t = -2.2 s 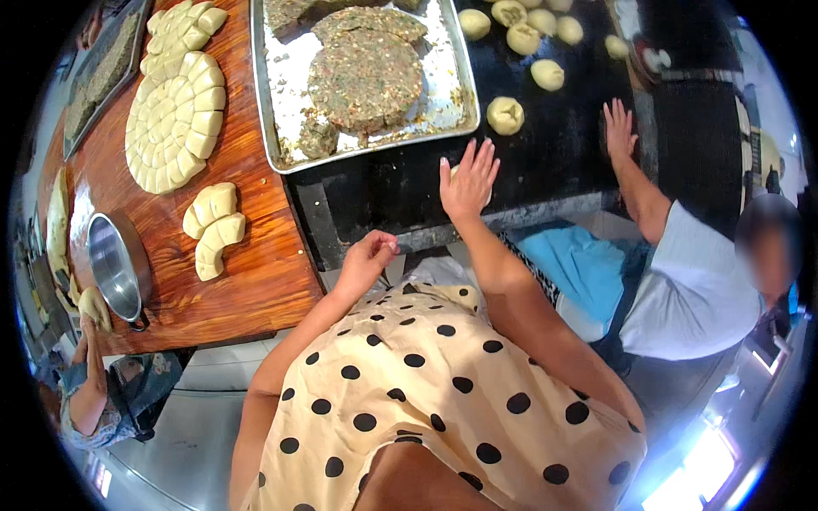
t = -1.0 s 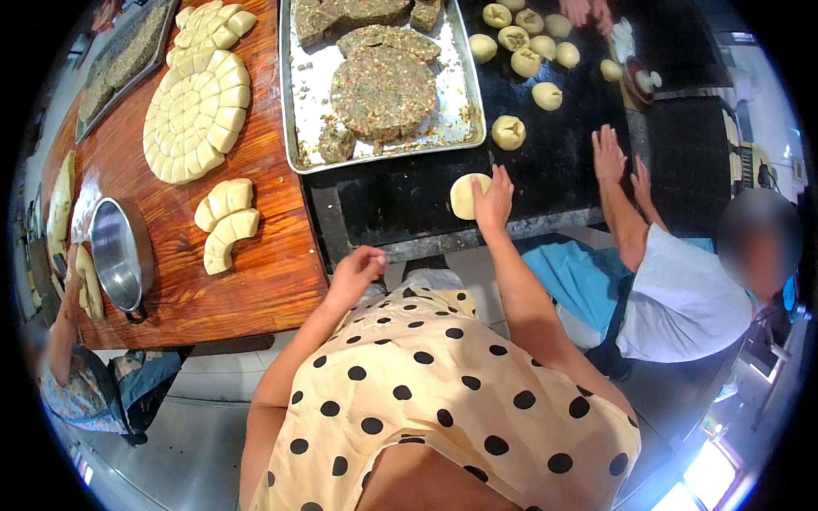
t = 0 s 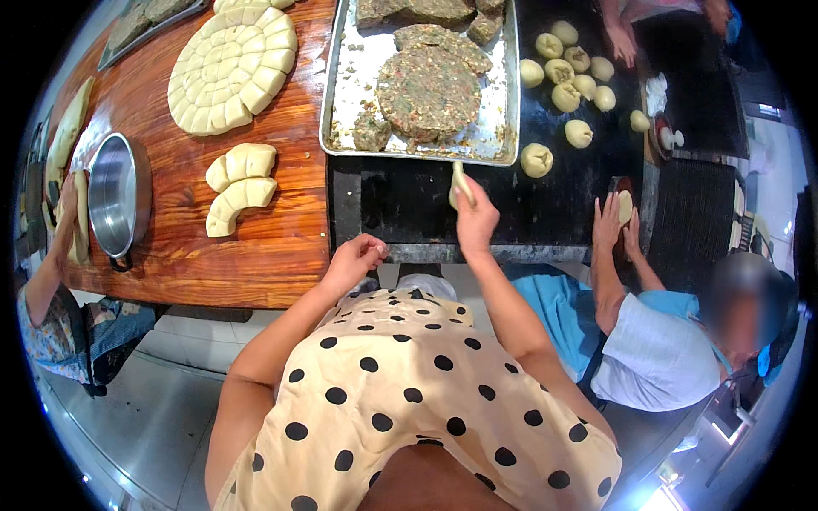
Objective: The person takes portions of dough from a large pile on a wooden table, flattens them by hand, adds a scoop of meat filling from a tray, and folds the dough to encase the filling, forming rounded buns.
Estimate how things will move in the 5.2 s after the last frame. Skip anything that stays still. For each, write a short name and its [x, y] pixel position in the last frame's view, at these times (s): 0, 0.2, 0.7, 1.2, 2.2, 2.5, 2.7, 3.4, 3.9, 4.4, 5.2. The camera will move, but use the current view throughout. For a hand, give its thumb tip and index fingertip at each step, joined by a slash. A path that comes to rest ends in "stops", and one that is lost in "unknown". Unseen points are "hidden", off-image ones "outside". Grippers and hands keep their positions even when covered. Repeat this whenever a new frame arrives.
round dough wrapper: [460, 187] [432, 179] [416, 206] [405, 226] [432, 144] [467, 119] [466, 124] [496, 144] [483, 164] [499, 140] hidden
lump of meat filling: hidden hidden hidden [468, 66] [504, 92] [469, 113] [468, 124] [499, 145] [486, 155] [506, 129] hidden
left hand: [380, 248]/[383, 248] [379, 245]/[381, 243] [402, 186]/[417, 185] [387, 207]/[403, 205] [423, 128]/[430, 127] [449, 90]/[469, 97] [462, 101]/[465, 101] [505, 132]/[504, 120] [487, 110]/[503, 125] [481, 91]/[505, 109] [468, 103]/[479, 124]
right hand: [457, 192]/[464, 177] [431, 195]/[427, 178] [454, 167]/[453, 158] [476, 55]/[477, 55] [502, 103]/[504, 86] [464, 146]/[485, 97] [467, 150]/[484, 105] [526, 131]/[515, 114] [511, 127]/[491, 117] [539, 110]/[527, 98] [499, 123]/[484, 110]

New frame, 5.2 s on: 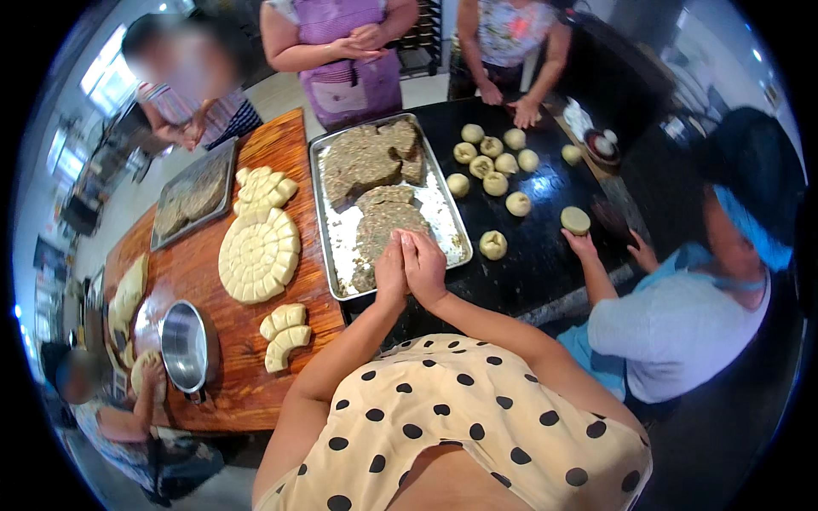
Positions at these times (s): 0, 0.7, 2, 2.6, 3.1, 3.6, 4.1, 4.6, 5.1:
round dough wrapper: hidden hidden [435, 256] [449, 265] [463, 288] [465, 287] [454, 279] [462, 275] [470, 276]
lump of meat filling: hidden hidden hidden [453, 264] [463, 286] [468, 287] [454, 277] [463, 272] hidden
left hand: [392, 233]/[413, 242] [381, 234]/[397, 246] [416, 239]/[431, 235] [446, 254]/[455, 246] [467, 278]/[470, 255] [473, 284]/[471, 252] [458, 261]/[463, 249] [461, 265]/[465, 244] [457, 259]/[464, 238]
right hand: [408, 235]/[401, 232] [395, 243]/[389, 233] [437, 238]/[430, 228] [434, 294]/[465, 226] [444, 310]/[460, 246] [448, 299]/[458, 256] [440, 299]/[449, 233] [440, 295]/[451, 237] [459, 266]/[458, 238]

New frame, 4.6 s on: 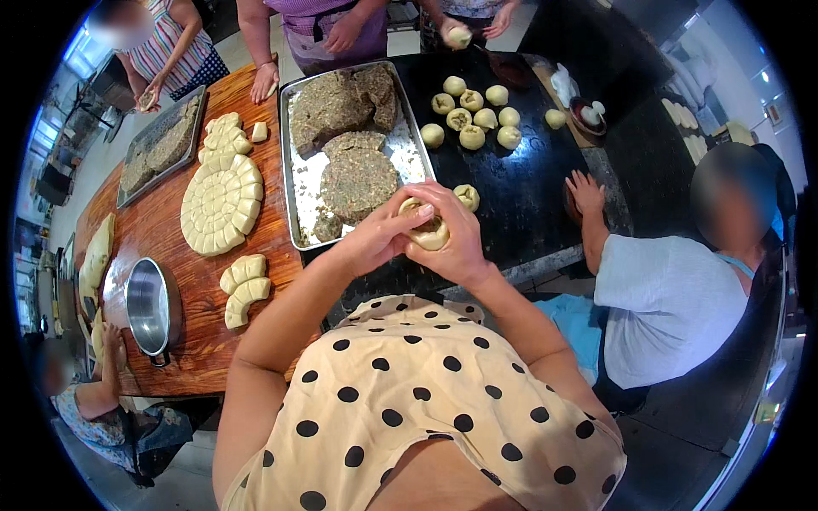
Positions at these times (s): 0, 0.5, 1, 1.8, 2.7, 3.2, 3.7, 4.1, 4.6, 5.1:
round dough wrapper: [426, 225] [437, 223] [440, 211] [422, 225] [415, 241] [417, 219] [422, 207] [412, 216] [404, 224] [425, 221]
left hand: [425, 214]/[432, 192] [420, 205]/[430, 185] [361, 160]/[419, 156] [411, 163]/[459, 172] [422, 171]/[460, 178] [407, 189]/[431, 187] [414, 166]/[450, 175] [408, 173]/[440, 197] [386, 186]/[424, 203] [414, 200]/[426, 193]
right hand: [402, 246]/[416, 181] [423, 214]/[423, 183] [407, 221]/[423, 201] [400, 225]/[408, 204] [403, 230]/[412, 216] [420, 206]/[421, 191] [422, 205]/[416, 193] [396, 235]/[402, 183] [392, 238]/[396, 198] [413, 217]/[412, 199]

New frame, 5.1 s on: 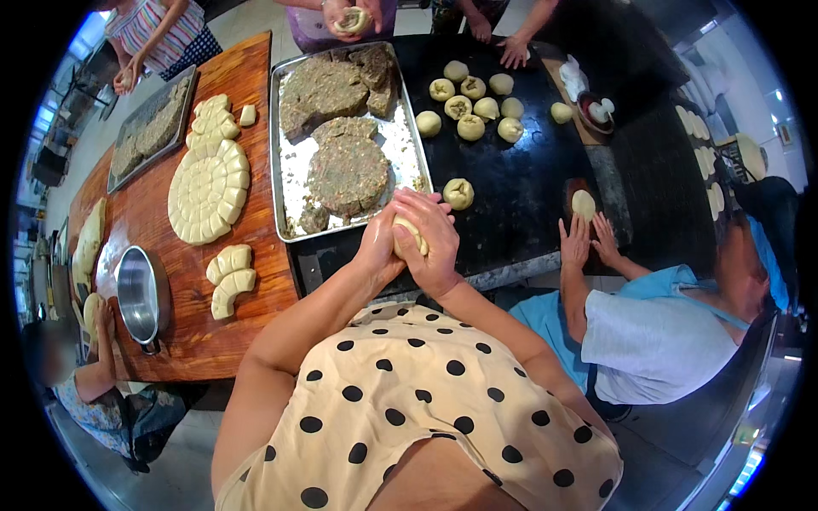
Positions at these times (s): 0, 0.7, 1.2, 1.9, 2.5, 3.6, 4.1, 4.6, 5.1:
round dough wrapper: [409, 238] [409, 246] [463, 205] [517, 166] [501, 158] stops
curved strip of dough portions: [230, 291] [230, 291] [230, 291] [230, 291] [230, 291] [242, 287] [288, 288] [414, 238] [418, 251]
left hand: [404, 200]/[417, 193] [409, 199]/[438, 204] [381, 220]/[406, 210] [405, 224]/[418, 232] [397, 232]/[410, 238] [245, 304]/[229, 296] [289, 296]/[284, 291] [385, 274]/[389, 242] [400, 257]/[411, 239]
right hand: [400, 225]/[399, 205] [404, 226]/[400, 214] [403, 224]/[402, 220] [541, 150]/[527, 150] [509, 156]/[508, 150] [253, 294]/[254, 268] [305, 281]/[313, 266] [419, 256]/[438, 233] [428, 269]/[438, 252]

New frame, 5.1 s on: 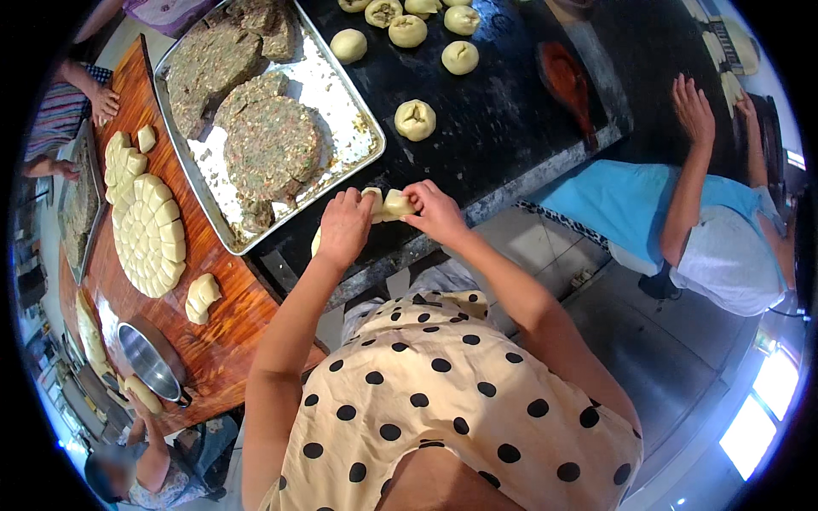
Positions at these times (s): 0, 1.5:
curved strip of dough portions: [386, 204] [368, 204]
left hand: [367, 219]/[373, 194] [397, 227]/[398, 214]
right hand: [405, 220]/[410, 196] [409, 150]/[446, 127]

